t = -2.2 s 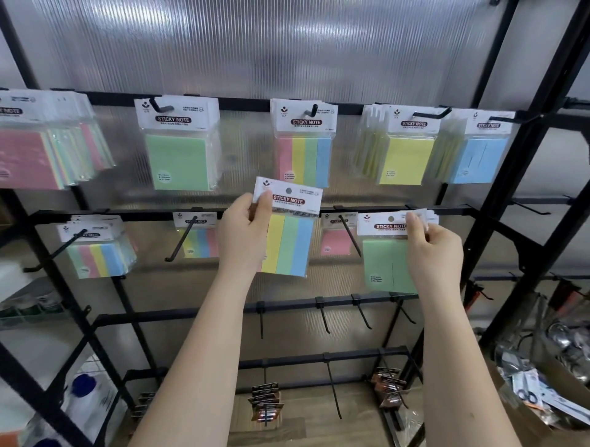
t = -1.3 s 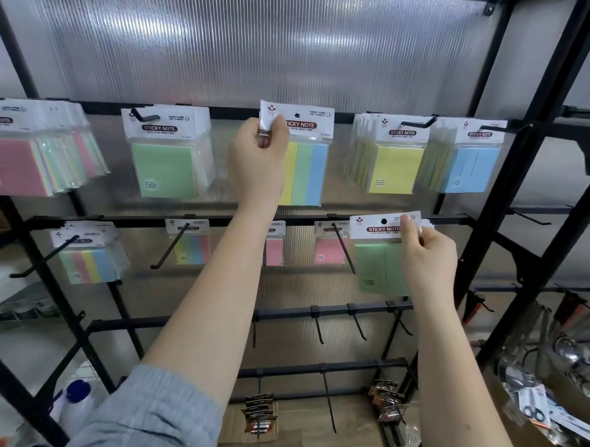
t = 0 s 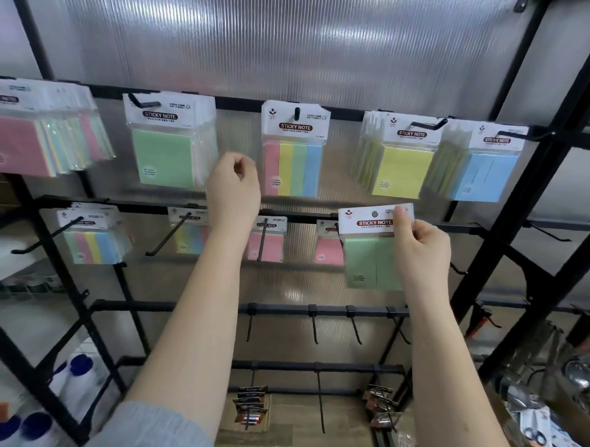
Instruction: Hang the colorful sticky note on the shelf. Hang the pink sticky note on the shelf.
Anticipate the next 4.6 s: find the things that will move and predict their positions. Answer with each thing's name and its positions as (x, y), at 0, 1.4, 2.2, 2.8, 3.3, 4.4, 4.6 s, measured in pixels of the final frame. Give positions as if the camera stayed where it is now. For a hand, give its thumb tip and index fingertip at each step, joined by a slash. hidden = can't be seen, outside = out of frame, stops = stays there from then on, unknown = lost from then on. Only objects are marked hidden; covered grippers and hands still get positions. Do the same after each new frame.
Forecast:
green sticky note pack: (376, 249) (137, 155) (152, 145) (163, 143) stops
left hand: (243, 159)/(254, 163) (49, 227)/(63, 230) (63, 212)/(76, 211) (68, 208)/(78, 208) (69, 211)/(79, 209) (60, 215)/(66, 217) (59, 214)/(66, 216)
right hand: (399, 205)/(402, 245) (150, 115)/(153, 150) (167, 103)/(167, 140) (174, 103)/(184, 117) (200, 130)/(203, 134) (204, 229)/(215, 232) (196, 227)/(206, 233)

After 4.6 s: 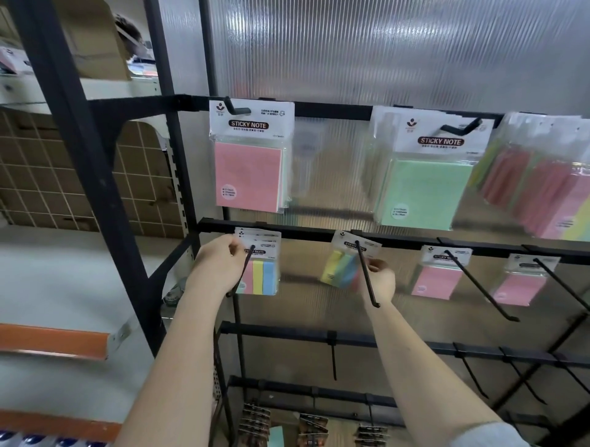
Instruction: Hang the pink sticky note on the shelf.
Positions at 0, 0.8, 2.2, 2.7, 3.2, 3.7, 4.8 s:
yellow-green-blue-pink sticky note pack: (349, 261) (366, 307) (397, 328) (408, 366) (537, 435) outside outside
green-pink-yellow-blue sticky note pack: (257, 263) (257, 263) (249, 284) (229, 333) (248, 343) (415, 364) (497, 346)
left hand: (237, 244)/(242, 246) (231, 258)/(237, 252) (230, 259)/(241, 272) (204, 289)/(216, 305) (228, 280)/(236, 308) (393, 290)/(394, 322) (449, 278)/(464, 315)
right hand: (359, 257)/(363, 262) (381, 280)/(382, 299) (410, 276)/(420, 301) (432, 292)/(440, 339) (542, 320)/(571, 400) outside outside

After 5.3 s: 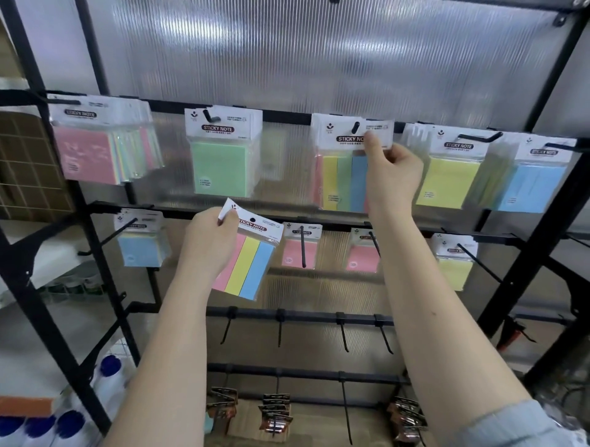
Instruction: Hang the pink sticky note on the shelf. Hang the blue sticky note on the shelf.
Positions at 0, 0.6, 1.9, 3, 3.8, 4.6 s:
green-pink-yellow-blue sticky note pack: (242, 252) (252, 250) (347, 158) (346, 164) stops
left hand: (227, 209)/(220, 231) (232, 208)/(231, 232) (347, 115)/(337, 143) (353, 164)/(347, 153) (348, 178)/(345, 155) (284, 209)/(293, 204)
right hand: (370, 130)/(357, 158) (360, 127)/(365, 146) (392, 268)/(385, 271) (394, 261)/(392, 256) (401, 255)/(396, 251) (391, 239)/(400, 239)

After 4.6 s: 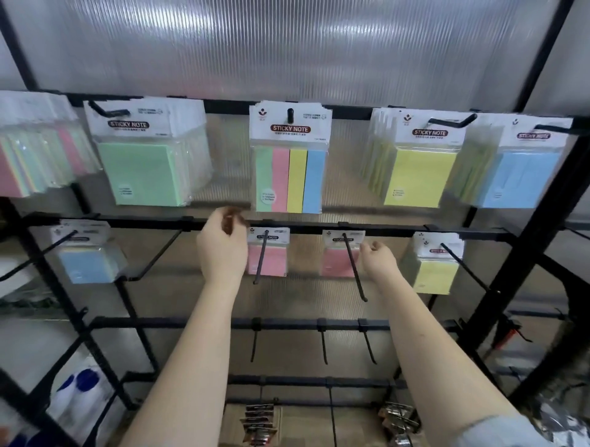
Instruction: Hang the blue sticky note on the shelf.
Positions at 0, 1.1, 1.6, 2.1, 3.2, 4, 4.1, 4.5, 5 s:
pink sticky note pack: (342, 254) (356, 289) (385, 328) (390, 312) (375, 304) (367, 338) (358, 346) (250, 340) (56, 289)
pink sticky note pack: (268, 252) (268, 252) (269, 253) (273, 254) (256, 293) (211, 326) (196, 335) (56, 354) outside
left hand: (235, 215)/(244, 209) (247, 242)/(257, 242) (263, 249)/(264, 252) (259, 252)/(260, 259) (243, 258)/(248, 279) (194, 280)/(195, 311) (177, 286)/(181, 319) (38, 295)/(43, 334) outside
right hand: (366, 241)/(378, 239) (368, 268)/(363, 285) (383, 280)/(389, 304) (394, 267)/(400, 286) (404, 263)/(400, 292) (390, 283)/(375, 313) (378, 290)/(362, 325) (271, 283)/(251, 315) (75, 235)/(59, 259)

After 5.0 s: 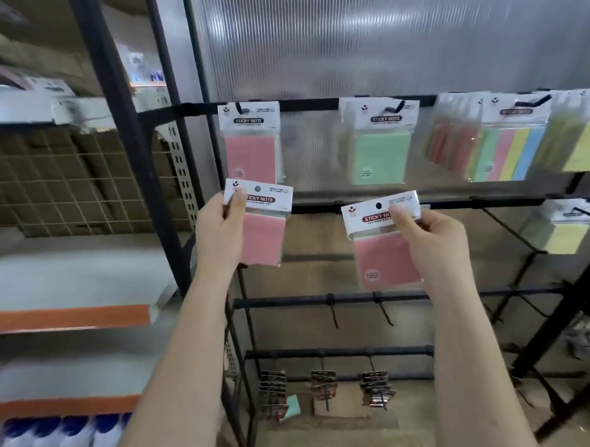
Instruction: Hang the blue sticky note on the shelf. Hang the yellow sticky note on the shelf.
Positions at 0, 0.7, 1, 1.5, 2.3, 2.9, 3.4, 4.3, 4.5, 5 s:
pink sticky note pack: (385, 242) (351, 227) (352, 224) (346, 226) (286, 175) (251, 146) stops
pink sticky note pack: (256, 223) (229, 138) (239, 146) (245, 143) (243, 142) hidden hidden hidden hidden hidden
blue sticky note pack: (260, 238) (260, 238) (260, 238) (260, 238) (260, 238) (260, 238) (260, 238) (262, 243) (265, 246) (248, 274)
left hand: (241, 184)/(249, 201) (216, 96)/(224, 116) (224, 109)/(236, 133) (241, 111)/(233, 126) (221, 238)/(223, 233) (226, 244)/(221, 238) (232, 244)/(228, 238) (248, 233)/(246, 240) (255, 231)/(256, 243) (230, 249)/(240, 265)
right hand: (391, 202)/(384, 220) (358, 186)/(351, 210) (358, 184)/(351, 207) (350, 187)/(345, 209) (292, 135)/(286, 145) (249, 102)/(250, 112) (254, 103)/(260, 123) (324, 180)/(323, 185) (324, 189)/(324, 192) (338, 213)/(331, 220)

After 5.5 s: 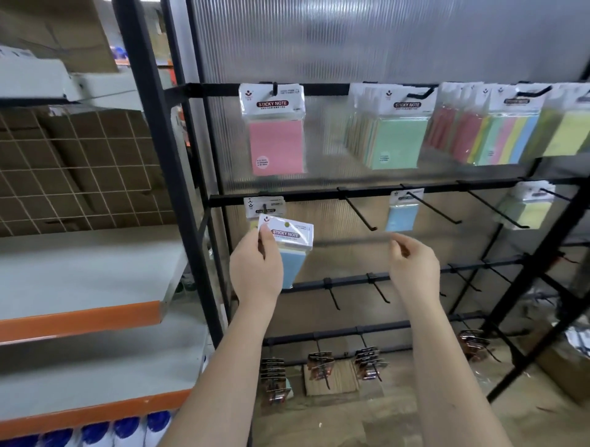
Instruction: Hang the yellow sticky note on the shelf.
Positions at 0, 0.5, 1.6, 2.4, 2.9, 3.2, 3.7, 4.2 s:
blue sticky note pack: (283, 253) (391, 224) (417, 210) (397, 224) (394, 230) (409, 233) (485, 246) outside
blue sticky note pack: (404, 210) (404, 210) (407, 211) (461, 240) (493, 249) (538, 264) outside outside
left hand: (264, 225)/(273, 243) (374, 197)/(377, 225) (393, 190)/(402, 215) (374, 197)/(382, 225) (375, 197)/(377, 227) (396, 199)/(391, 227) (486, 205)/(471, 227) outside
right hand: (397, 241)/(390, 232) (461, 246)/(458, 238) (410, 205)/(407, 207) (464, 218)/(465, 234) (501, 223)/(505, 243) (557, 229)/(542, 256) outside outside

